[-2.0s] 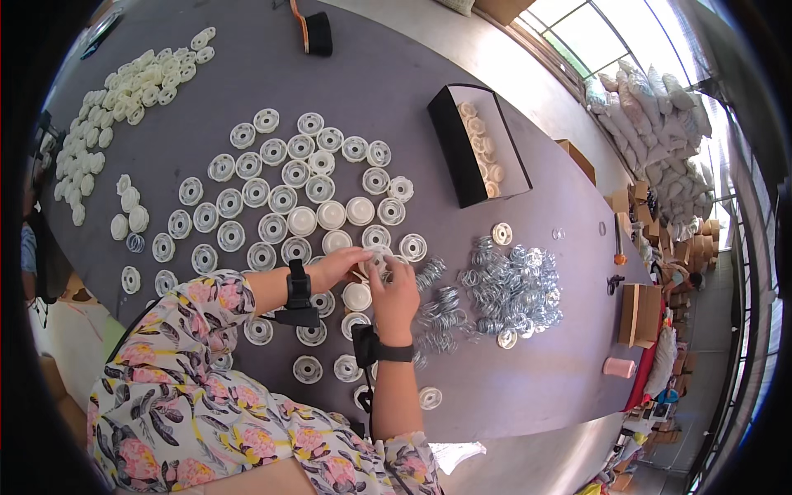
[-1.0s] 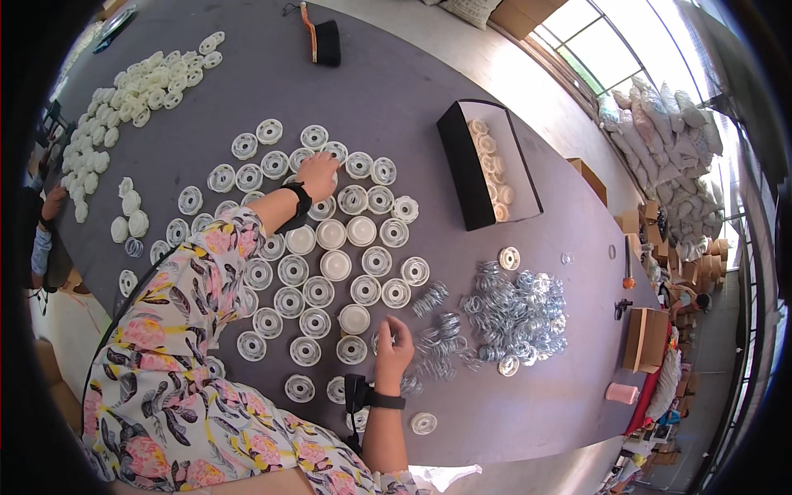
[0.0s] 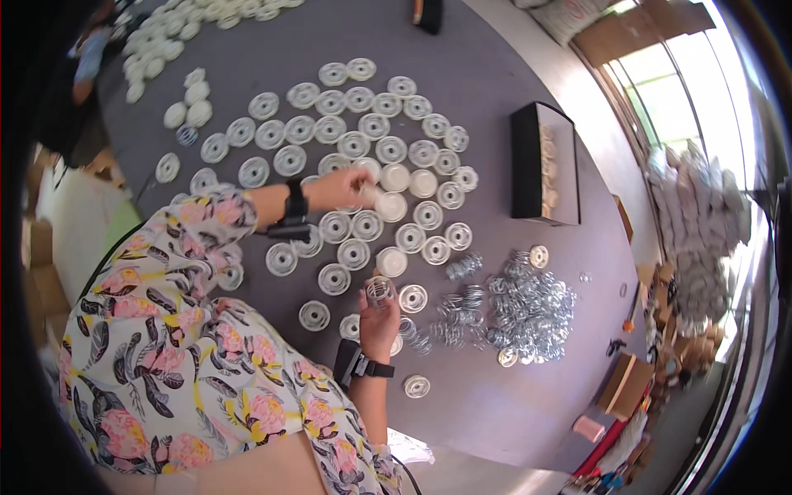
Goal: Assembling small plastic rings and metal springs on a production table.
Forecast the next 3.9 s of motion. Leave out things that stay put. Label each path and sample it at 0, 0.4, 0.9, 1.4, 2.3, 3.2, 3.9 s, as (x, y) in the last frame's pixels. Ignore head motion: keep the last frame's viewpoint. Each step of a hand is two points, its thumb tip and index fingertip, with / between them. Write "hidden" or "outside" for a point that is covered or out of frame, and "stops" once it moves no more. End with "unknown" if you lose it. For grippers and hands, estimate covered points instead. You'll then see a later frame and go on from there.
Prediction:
white plastic ring: (369, 193) (271, 315) (253, 318) stops
metal coil spring: (379, 291) (355, 323) (314, 336) (272, 273) (239, 279) stops
left hand: (370, 206)/(369, 190) (268, 320)/(269, 300) (309, 336)/(311, 331) (278, 279)/(271, 260) (345, 350)/(347, 331) (458, 188)/(454, 171) (479, 186)/(476, 171)
right hand: (390, 298)/(388, 280) (374, 312)/(360, 310) (317, 330)/(321, 323) (335, 337)/(341, 327) (384, 336)/(378, 330) (463, 394)/(483, 394) (463, 395)/(483, 393)

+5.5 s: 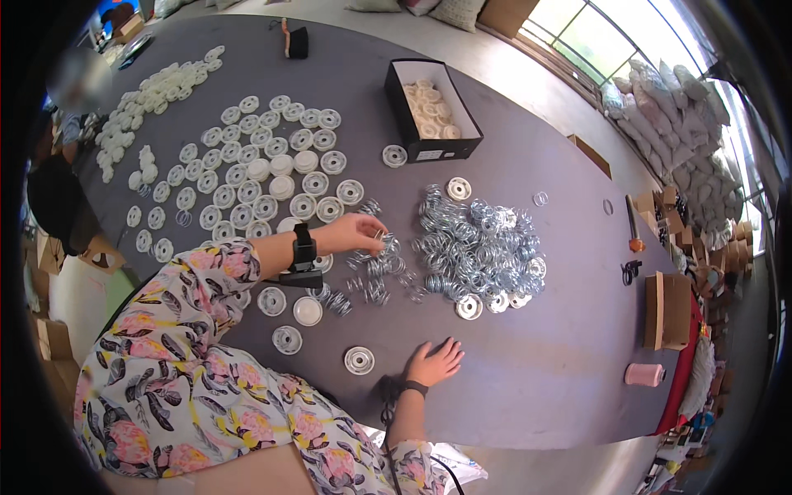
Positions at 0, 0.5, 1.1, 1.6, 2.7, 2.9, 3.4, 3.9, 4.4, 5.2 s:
metal coil spring: (386, 244) (293, 274) (205, 212) (212, 172) (217, 183) (213, 201) (243, 105) (248, 108) (236, 105) hidden
metal coil spring: hidden hidden hidden hidden (264, 196) (267, 192) (297, 232) (275, 240) (255, 247) (250, 318)
left hand: (380, 249)/(386, 231) (293, 268)/(300, 267) (241, 209)/(242, 232) (233, 194)/(243, 179) (239, 188)/(248, 203) (240, 218)/(237, 238) (254, 115)/(253, 105) (254, 119)/(259, 105) (241, 258)/(257, 240) (252, 331)/(254, 312)
right hand: (431, 346)/(454, 340) (327, 277)/(322, 270) (222, 239)/(205, 222) (250, 194)/(256, 187) (262, 194)/(273, 180) (267, 196)/(270, 176) (294, 231)/(301, 218) (286, 236)/(294, 229) (259, 252)/(270, 253) (278, 318)/(280, 315)

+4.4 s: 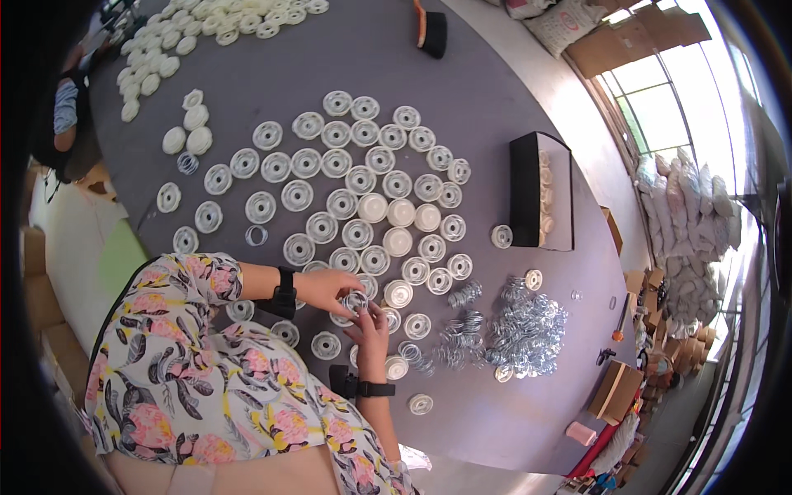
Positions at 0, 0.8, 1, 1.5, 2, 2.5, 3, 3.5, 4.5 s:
metal coil spring: (355, 301) (333, 366) (333, 371) (338, 372) (338, 366) (327, 357) (316, 361) (316, 363) (347, 353)
left hand: (346, 319)/(362, 298) (335, 379)/(338, 359) (331, 381)/(337, 363) (334, 381)/(343, 359) (335, 376)/(340, 357) (321, 374)/(320, 346) (313, 365)/(306, 349) (315, 365)/(306, 350) (346, 356)/(342, 335)
right hand: (363, 312)/(365, 305) (362, 368)/(357, 358) (388, 384)/(382, 376) (410, 397)/(406, 390) (424, 375)/(421, 365) (506, 381)/(505, 378) (547, 348)/(550, 346) (529, 343)/(538, 336) (398, 387)/(398, 372)

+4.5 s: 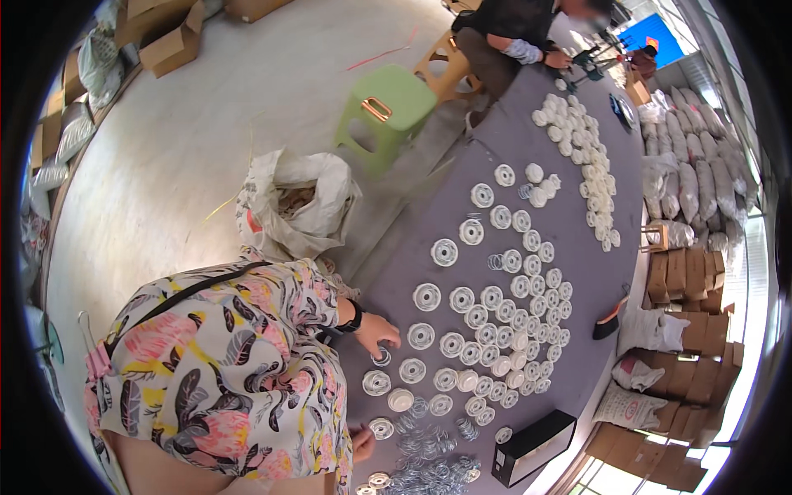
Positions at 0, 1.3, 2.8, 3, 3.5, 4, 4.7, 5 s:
left hand: (380, 357)/(399, 347) (282, 188)/(278, 183) (280, 227)/(263, 222) (273, 244)/(256, 236) (284, 247)/(261, 239) (271, 237)/(272, 245) stops
right hand: (372, 417)/(376, 410) (357, 263)/(350, 262) (303, 201)/(306, 199) (305, 190)/(306, 184) (312, 215)/(319, 211) (314, 225)/(319, 223) (305, 222)/(311, 224) (301, 224)/(308, 225)

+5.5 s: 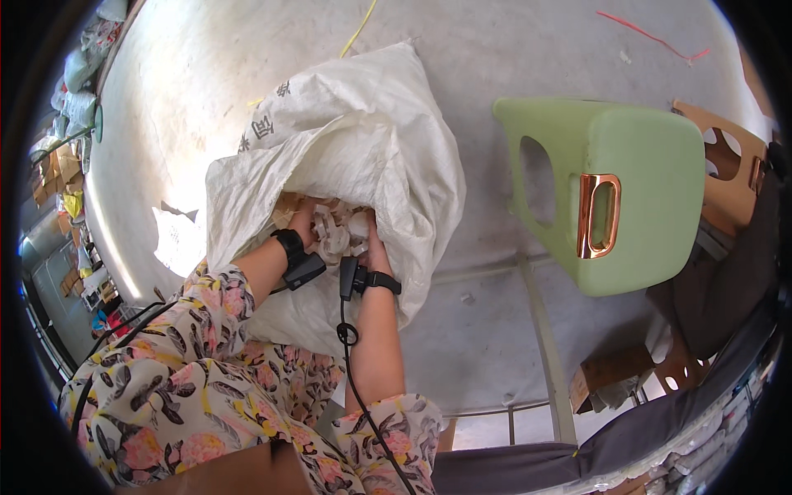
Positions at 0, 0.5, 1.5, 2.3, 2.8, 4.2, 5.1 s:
handful of white plastic caps: (338, 230) (348, 232) (453, 419) (449, 429) (449, 429) hidden hidden
left hand: (320, 196)/(330, 198) (348, 204)/(349, 197) (474, 410)/(480, 403) (488, 279)/(480, 273) (369, 183)/(387, 171) (361, 188)/(380, 176) (572, 140)/(597, 118)
right hand: (372, 216)/(377, 220) (360, 218)/(360, 212) (457, 427)/(465, 412) (385, 396)/(385, 382) (385, 353)/(419, 371) (384, 373)/(421, 408) (469, 238)/(463, 222)

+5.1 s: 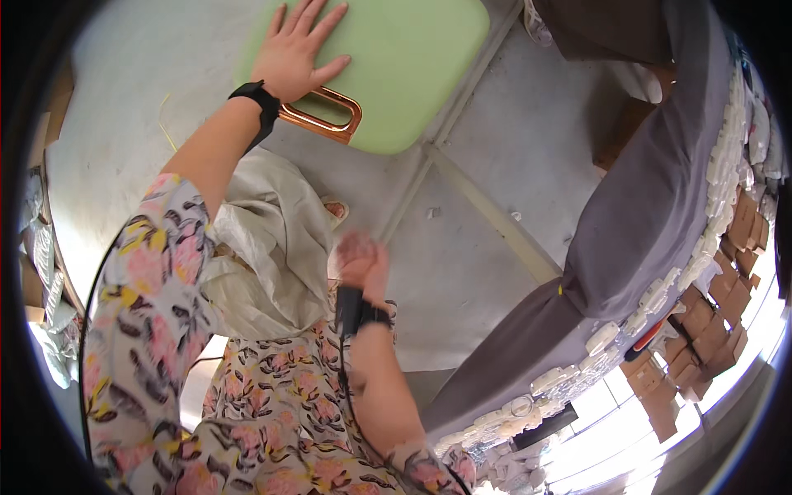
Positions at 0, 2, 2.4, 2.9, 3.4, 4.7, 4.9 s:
white plastic cap: hidden hidden (496, 232) hidden hidden (555, 455) (533, 442)
right hand: (380, 238)/(363, 228) (467, 189)/(465, 188) (462, 188)/(461, 187) (437, 186)/(435, 187) (383, 196)/(379, 197) (485, 468)/(502, 452) (463, 475)/(465, 465)

